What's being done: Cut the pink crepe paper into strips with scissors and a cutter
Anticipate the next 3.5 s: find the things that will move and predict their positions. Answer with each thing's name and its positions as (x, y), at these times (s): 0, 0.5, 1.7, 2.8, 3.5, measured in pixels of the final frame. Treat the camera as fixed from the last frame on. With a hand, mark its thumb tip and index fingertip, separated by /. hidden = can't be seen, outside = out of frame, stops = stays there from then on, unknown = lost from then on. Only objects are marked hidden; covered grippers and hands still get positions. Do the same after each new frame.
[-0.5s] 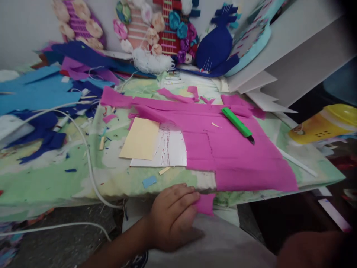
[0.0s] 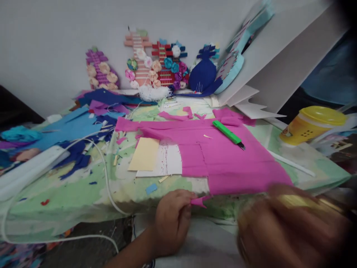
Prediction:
gold-handled scissors: hidden (290, 129) (255, 108) (219, 128) (215, 139)
small pink crepe paper piece: (199, 201) (259, 141) (243, 115) hidden hidden
left hand: (188, 207)/(195, 201) (205, 171)/(206, 176) (198, 174)/(195, 156) (186, 127)/(184, 133) (179, 118)/(179, 120)

